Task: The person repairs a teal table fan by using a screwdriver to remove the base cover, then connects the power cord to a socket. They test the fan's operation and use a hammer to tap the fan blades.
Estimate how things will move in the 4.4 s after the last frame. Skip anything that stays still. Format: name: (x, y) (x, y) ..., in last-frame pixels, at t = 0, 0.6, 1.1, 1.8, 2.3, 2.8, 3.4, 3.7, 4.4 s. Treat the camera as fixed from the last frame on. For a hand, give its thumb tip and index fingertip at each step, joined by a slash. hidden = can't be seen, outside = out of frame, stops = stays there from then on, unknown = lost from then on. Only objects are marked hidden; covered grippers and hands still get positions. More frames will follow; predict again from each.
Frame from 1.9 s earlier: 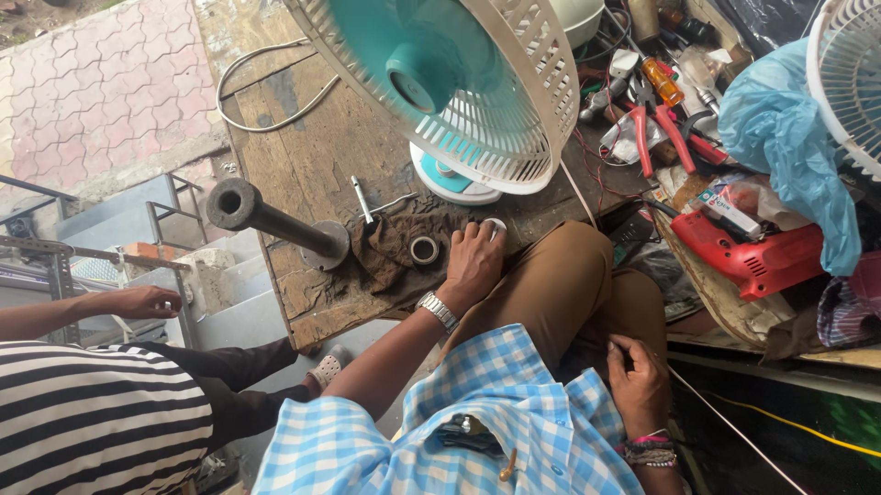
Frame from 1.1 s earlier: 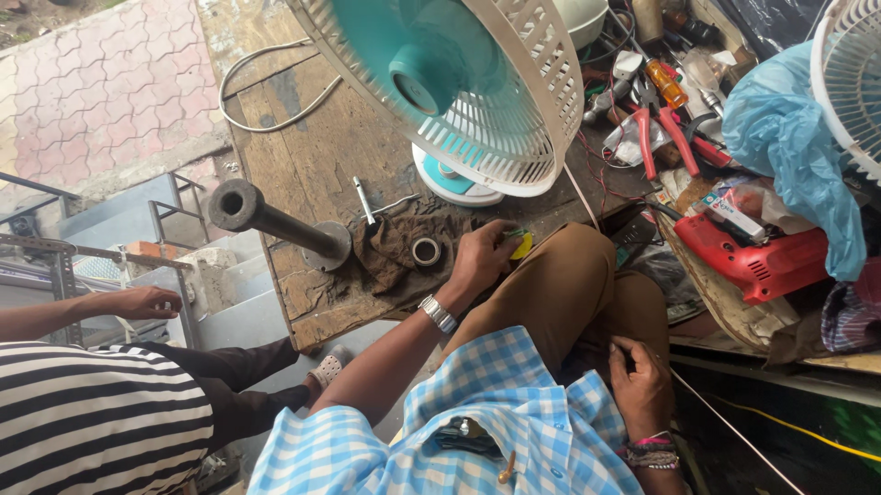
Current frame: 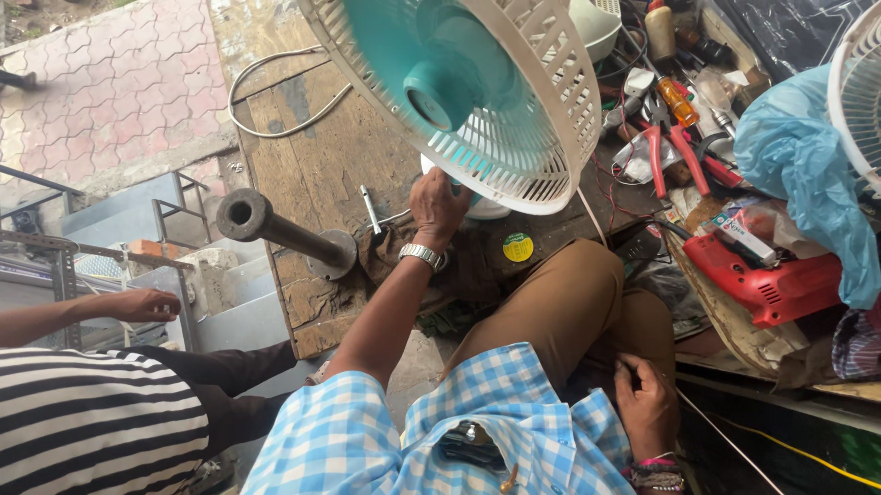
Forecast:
right hand: (620, 364)/(624, 357) (620, 364)/(625, 355) (621, 363)/(626, 355) (625, 368)/(629, 360) (626, 355)/(652, 336) unknown

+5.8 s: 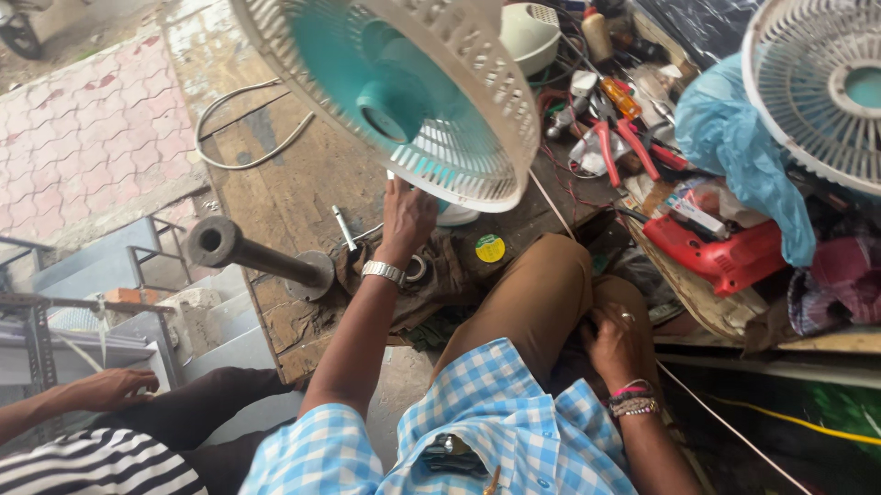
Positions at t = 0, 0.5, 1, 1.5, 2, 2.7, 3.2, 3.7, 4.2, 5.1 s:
wooden-handled hammer: (569, 118) (569, 118) (569, 118) (569, 118) (569, 118) (569, 118) (569, 118) (569, 118) (575, 115) (592, 86)
small clear plastic bag: (593, 153) (593, 153) (593, 153) (593, 153) (593, 153) (593, 153) (602, 140) (639, 88) stops
right hand: (586, 325)/(592, 313) (584, 326)/(588, 316) (585, 325)/(590, 311) (586, 324)/(590, 311) (586, 324)/(591, 312) (587, 203)/(588, 192) (612, 163)/(607, 145) (653, 92)/(650, 90) (604, 142)/(600, 142) (615, 105)/(611, 91)

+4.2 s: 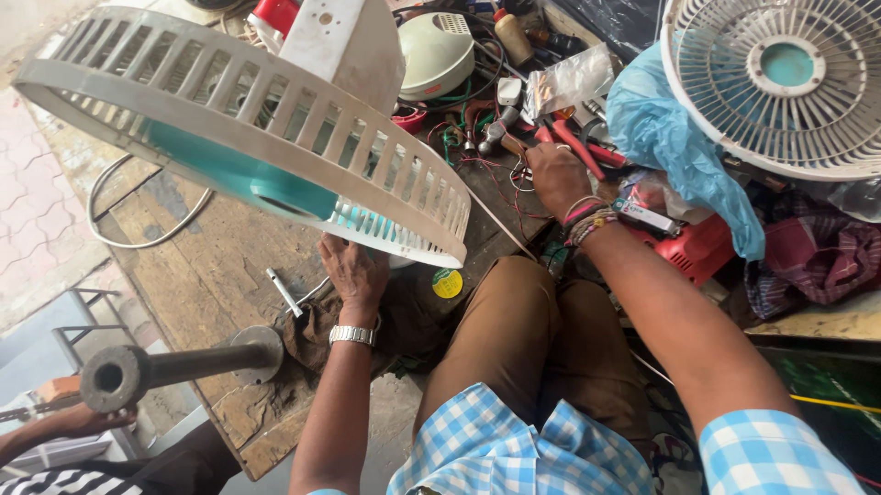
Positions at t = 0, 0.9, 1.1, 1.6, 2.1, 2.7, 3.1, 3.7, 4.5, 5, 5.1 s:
teal and white table fan: (275, 151) (275, 151) (275, 151) (309, 185) (306, 169) (329, 170) (336, 161) (331, 157) (341, 162) (354, 152) (355, 152)
wooden-handled hammer: (504, 135) (514, 110) (550, 125) (541, 355) (534, 352) (401, 219) (380, 178) (385, 187) (421, 244) (422, 184) (432, 185)
left hand: (381, 241)/(360, 218) (375, 246)/(355, 222) (361, 260)/(343, 238) (307, 253)/(215, 224) (326, 213)/(252, 194) (325, 199)/(276, 186) (336, 196)/(290, 194) (336, 199)/(284, 193) (353, 197)/(288, 193) (350, 206)/(303, 195) (348, 205)/(302, 192)
right hand: (537, 161)/(533, 160) (538, 130)/(531, 116) (555, 172)/(565, 147) (528, 395)/(543, 366) (526, 401)/(538, 367) (387, 324)/(408, 270) (370, 280)/(395, 226) (374, 285)/(397, 230) (391, 299)/(384, 257) (378, 245)/(377, 237) (381, 246)/(378, 231)

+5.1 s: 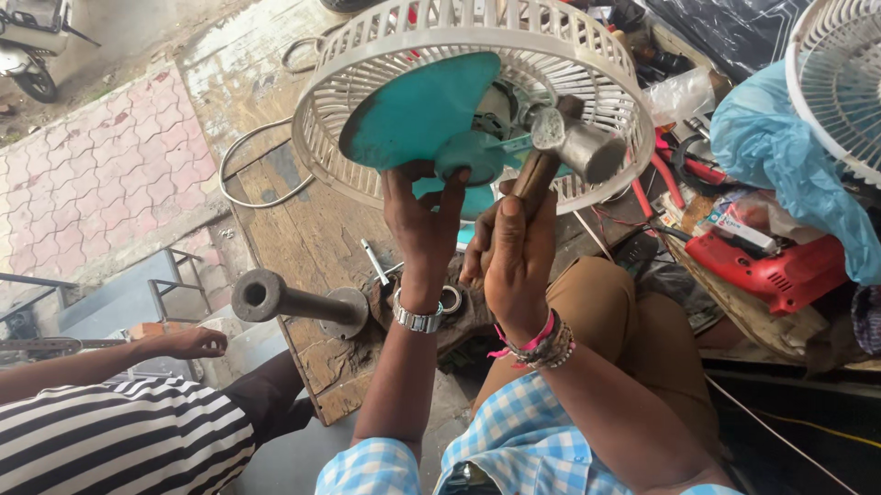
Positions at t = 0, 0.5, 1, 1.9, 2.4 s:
teal and white table fan: (472, 124) (472, 124) (465, 127) (441, 128) (441, 128)
wooden-handled hammer: (551, 157) (553, 146) (583, 256) (531, 318) (534, 317)
left hand: (464, 170)/(426, 153) (460, 172)/(426, 164) (461, 179)/(420, 162) (450, 242)/(429, 222) (459, 216)/(452, 198)
right hand: (510, 199)/(500, 190) (512, 198)/(504, 191) (541, 294)/(540, 272) (527, 350)/(527, 331) (531, 351)/(528, 331)

